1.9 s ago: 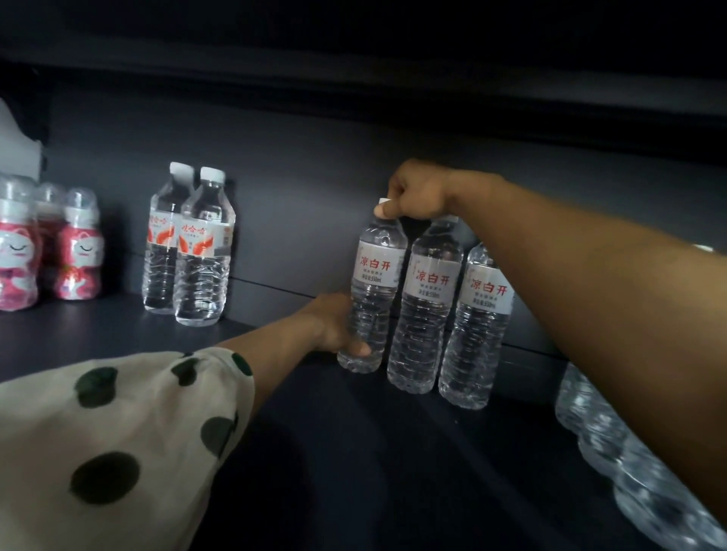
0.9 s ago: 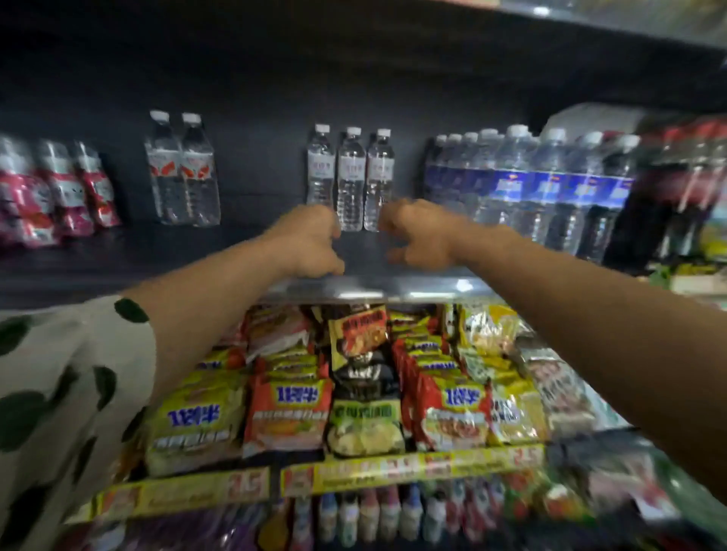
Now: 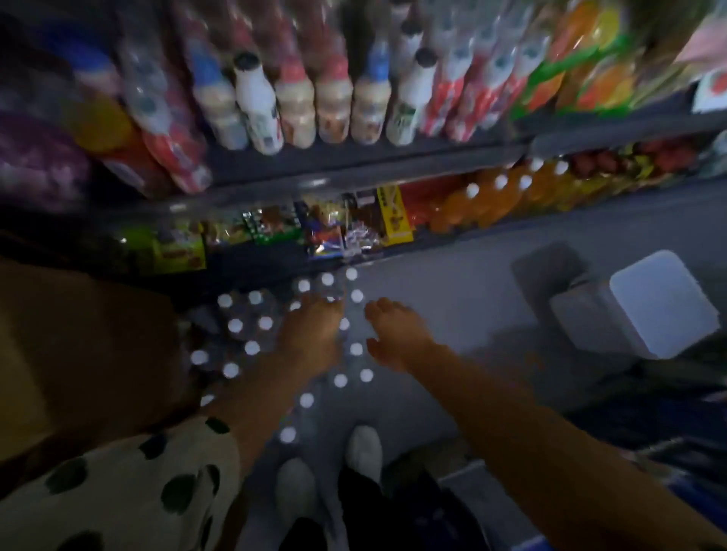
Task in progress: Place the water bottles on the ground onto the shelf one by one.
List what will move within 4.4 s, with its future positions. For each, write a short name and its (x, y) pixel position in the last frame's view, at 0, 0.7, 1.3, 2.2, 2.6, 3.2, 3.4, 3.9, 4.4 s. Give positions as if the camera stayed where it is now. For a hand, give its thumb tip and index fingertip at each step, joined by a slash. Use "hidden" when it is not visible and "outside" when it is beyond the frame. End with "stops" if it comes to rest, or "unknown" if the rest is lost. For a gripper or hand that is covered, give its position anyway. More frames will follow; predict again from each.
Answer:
clear water bottle with white label: (365, 378) (404, 378) hidden hidden hidden hidden hidden hidden hidden
left hand: (343, 337)/(343, 321) (345, 371)/(343, 355) (644, 396)/(682, 83) unknown
right hand: (371, 336)/(369, 306) (374, 378)/(371, 361) unknown

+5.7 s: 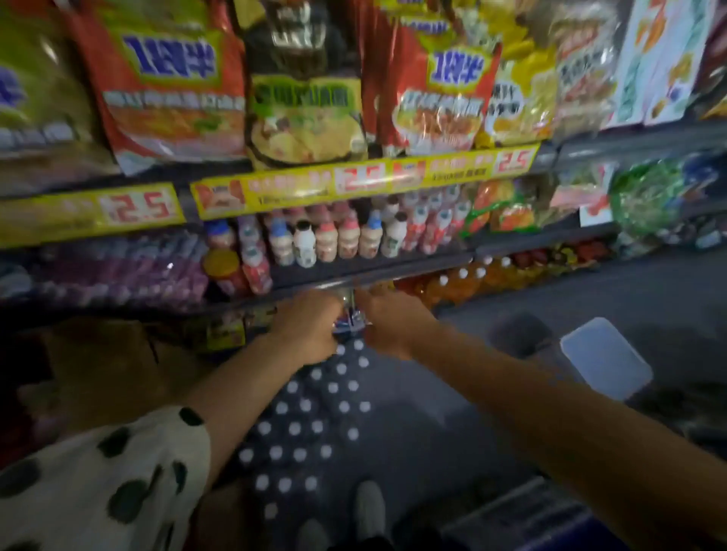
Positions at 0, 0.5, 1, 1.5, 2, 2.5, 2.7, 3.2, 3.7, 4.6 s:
clear water bottle with white label: (352, 436) (352, 436) (357, 431) (408, 296) hidden hidden hidden hidden outside outside
left hand: (331, 337)/(333, 327) (337, 423)/(340, 413) (340, 427)/(346, 409) (394, 357)/(393, 282) unknown
right hand: (368, 323)/(360, 296) (357, 439)/(355, 416) (361, 428)/(355, 408) (416, 234)/(440, 205) unknown

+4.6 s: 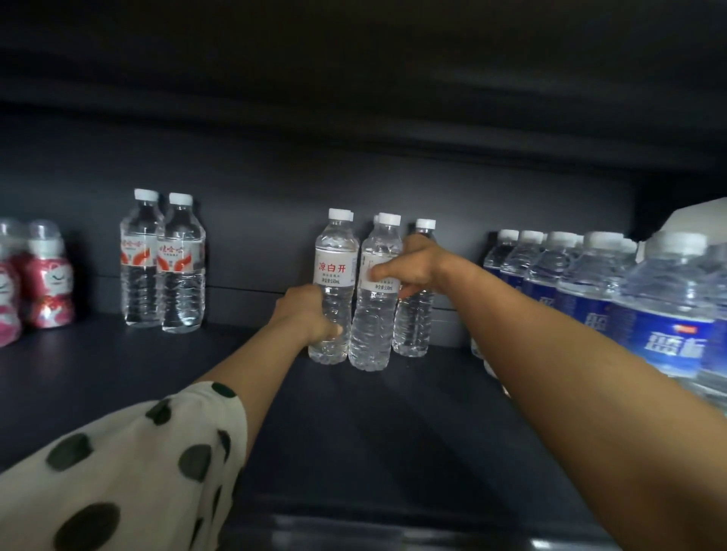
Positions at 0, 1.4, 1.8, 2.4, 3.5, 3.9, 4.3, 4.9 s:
clear water bottle with white label: hidden hidden hidden hidden hidden (520, 526) (480, 318) (434, 298)
left hand: (342, 332)/(330, 306) outside outside unknown
right hand: (367, 279)/(382, 268) outside unknown

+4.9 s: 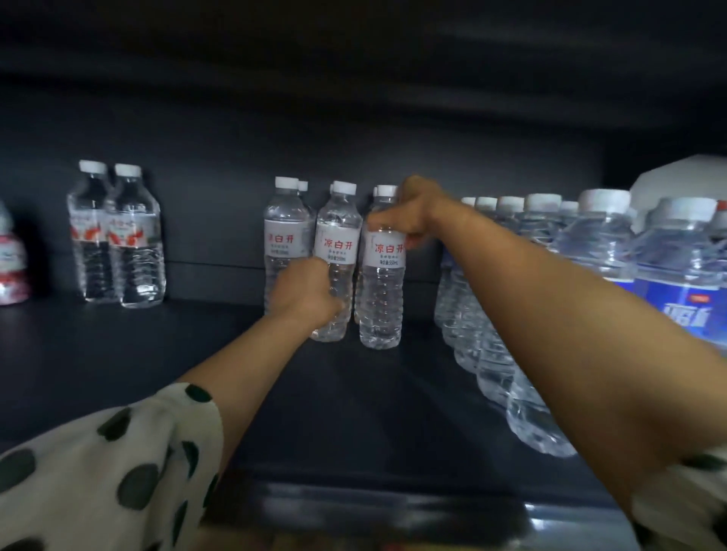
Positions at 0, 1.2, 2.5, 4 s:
clear water bottle with white label: (383, 268) (359, 274) stops
left hand: (340, 305)/(329, 297) (309, 325)/(301, 302) outside unknown
right hand: (366, 228)/(386, 228) (367, 304)/(379, 267) outside unknown

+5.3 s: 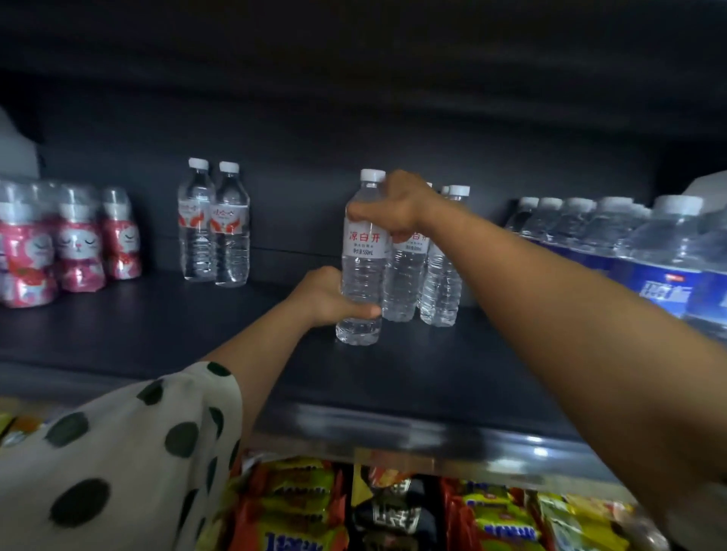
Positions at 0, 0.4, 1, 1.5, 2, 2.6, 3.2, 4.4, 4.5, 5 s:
clear water bottle with white label: outside outside outside outside outside outside hidden hidden hidden (535, 303)
left hand: (381, 314)/(372, 298) (380, 308)/(374, 291) (381, 306)/(375, 288) (349, 325)/(344, 299) outside outside outside unknown
right hand: (350, 211)/(369, 219) (350, 212)/(367, 221) (348, 214)/(371, 214) (377, 272)/(405, 275) outside outside outside unknown

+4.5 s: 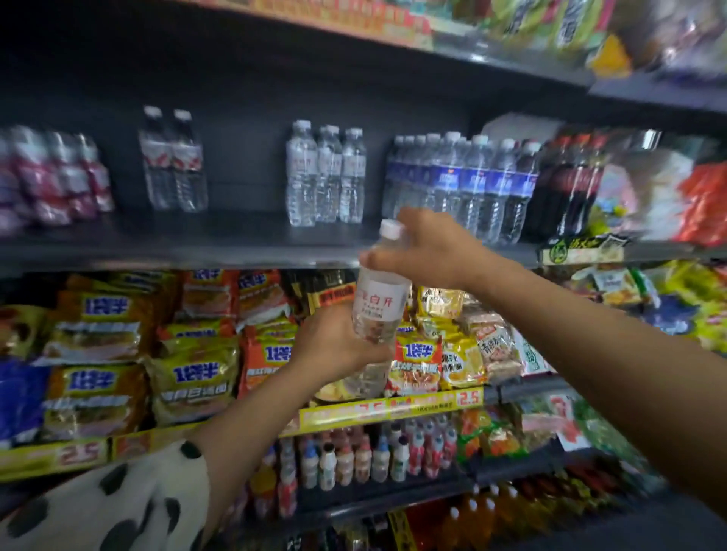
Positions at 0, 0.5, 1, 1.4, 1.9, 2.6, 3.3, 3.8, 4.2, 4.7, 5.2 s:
clear water bottle with white label: (377, 309) (377, 158) (345, 172) (334, 173) (333, 174) (326, 181) stops
clear water bottle with white label: outside outside outside outside outside outside outside outside outside (371, 503) (366, 368)
left hand: (396, 350)/(382, 328) (389, 201)/(371, 189) (316, 202)/(293, 186) (310, 206)/(310, 189) (313, 203)/(313, 189) (315, 299)/(315, 280) outside outside outside (353, 530)/(351, 485) (372, 414)/(374, 376)
right hand: (360, 253)/(394, 241) (372, 81)/(391, 93) (336, 125)/(349, 130) (322, 130)/(334, 135) (319, 130)/(330, 127) (341, 293)/(344, 269) outside outside outside (375, 480)/(378, 462) (369, 313)/(377, 306)

